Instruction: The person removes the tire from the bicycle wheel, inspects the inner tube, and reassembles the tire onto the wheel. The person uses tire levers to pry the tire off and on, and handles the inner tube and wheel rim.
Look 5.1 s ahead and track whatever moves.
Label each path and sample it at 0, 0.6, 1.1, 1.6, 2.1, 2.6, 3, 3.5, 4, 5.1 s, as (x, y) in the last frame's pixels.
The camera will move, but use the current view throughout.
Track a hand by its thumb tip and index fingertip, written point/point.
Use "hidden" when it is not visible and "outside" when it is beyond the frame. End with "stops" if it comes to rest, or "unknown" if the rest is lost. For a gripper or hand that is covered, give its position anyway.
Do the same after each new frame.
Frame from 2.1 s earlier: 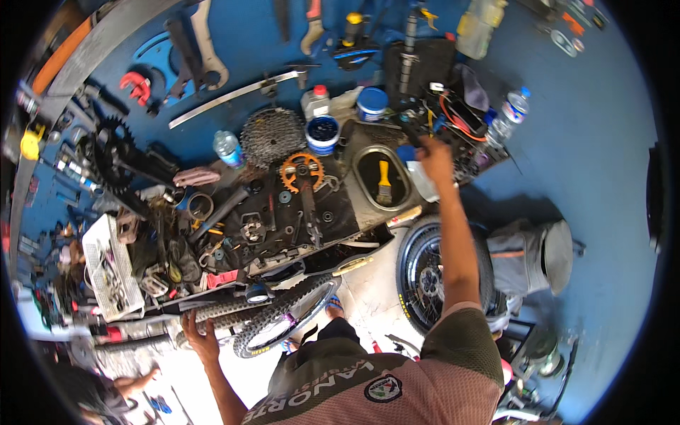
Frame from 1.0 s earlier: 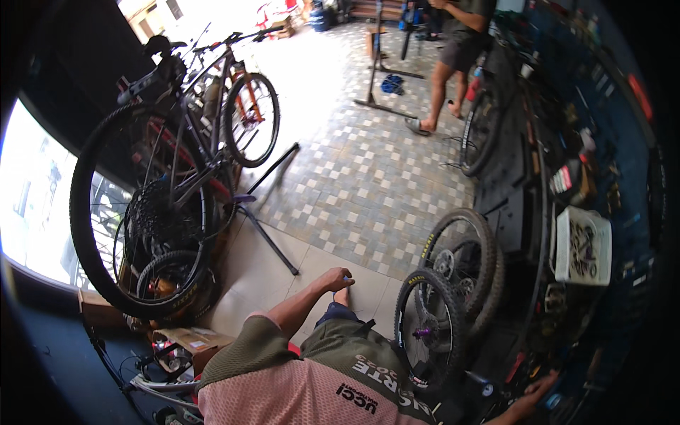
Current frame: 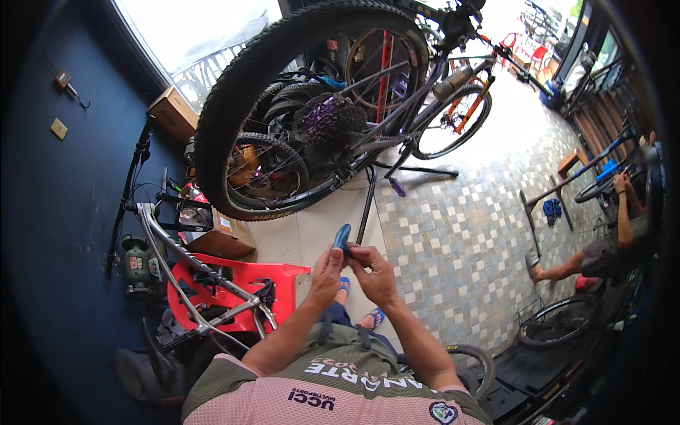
blue-handled hex wrench: (341, 239) (178, 121) (322, 110) (331, 117) (335, 119) (331, 116) (310, 106) (328, 116) (325, 114) (323, 111)
knobby rear wheel with purple hub and cassette: (313, 115) (313, 115) (304, 125) (306, 123) (308, 126) (332, 134) (340, 138) (317, 126) (315, 126) (321, 128)
left hand: (334, 250)/(352, 245) (160, 124)/(183, 129) (324, 101)/(326, 115) (333, 108)/(338, 118) (332, 112)/(346, 123) (322, 104)/(335, 125) (298, 121)/(283, 138) (310, 98)/(321, 131) (310, 96)/(323, 129) (307, 81)/(331, 110)
right hand: (350, 262)/(351, 250) (322, 153)/(346, 125) (244, 134)/(298, 105) (215, 128)/(301, 99) (208, 156)/(268, 122) (227, 159)/(270, 138) (232, 159)/(276, 142) (248, 111)/(285, 96) (282, 87)/(300, 77) (321, 71)/(309, 64)

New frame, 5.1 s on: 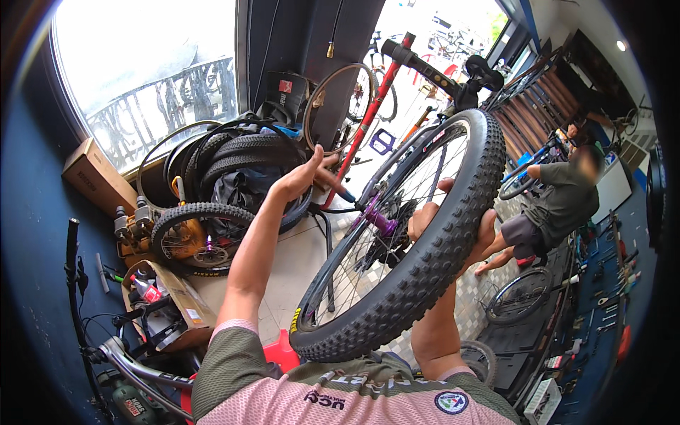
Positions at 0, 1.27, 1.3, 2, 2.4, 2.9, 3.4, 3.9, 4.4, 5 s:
blue-handled hex wrench: (338, 189) (338, 196) (334, 190) (339, 190) (339, 191) (296, 160) (241, 178) (274, 164) (279, 149) (300, 180)
knobby rear wheel with purple hub and cassette: (395, 231) (393, 241) (390, 236) (398, 235) (396, 233) (403, 235) (391, 235) (368, 231) (363, 232) (380, 240)
black thru-axle: hidden hidden hidden hidden hidden (335, 187) (254, 101) (383, 109) (390, 94) (407, 102)
left hand: (321, 153)/(338, 183) (325, 149)/(347, 175) (323, 150)/(342, 178) (326, 144)/(335, 173) (346, 207)/(350, 196) (310, 175)/(314, 167) (241, 135)/(240, 138) (357, 139)/(359, 153) (366, 123)/(371, 138) (401, 148)/(387, 160)
right hand: (496, 214)/(441, 180) (496, 206)/(443, 177) (495, 202)/(441, 172) (494, 190)/(439, 166) (496, 189)/(443, 167) (504, 164)/(452, 151) (455, 158)/(412, 159) (399, 186)/(371, 172) (409, 257)/(416, 236) (374, 263)/(379, 257)

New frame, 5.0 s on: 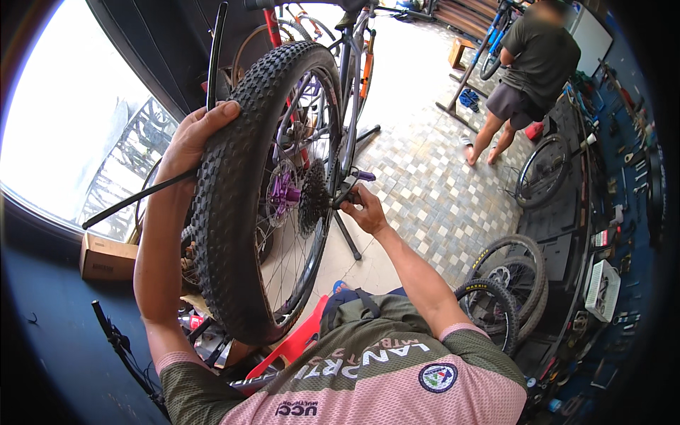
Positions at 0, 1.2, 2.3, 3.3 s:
blue-handled hex wrench: (159, 187) (223, 281) (333, 241) (435, 240)
knobby rear wheel with purple hub and cassette: (271, 193) (269, 261) (406, 264) (482, 303)
black thru-axle: (216, 57) (269, 226) (382, 223) (463, 194)
left hand: (233, 99)/(241, 115) (270, 264)/(253, 255) (371, 242)/(365, 233) (461, 217)/(451, 222)
right hand: (339, 205)/(345, 196) (336, 239)/(348, 211) (402, 272)/(406, 259) (485, 309)/(495, 309)

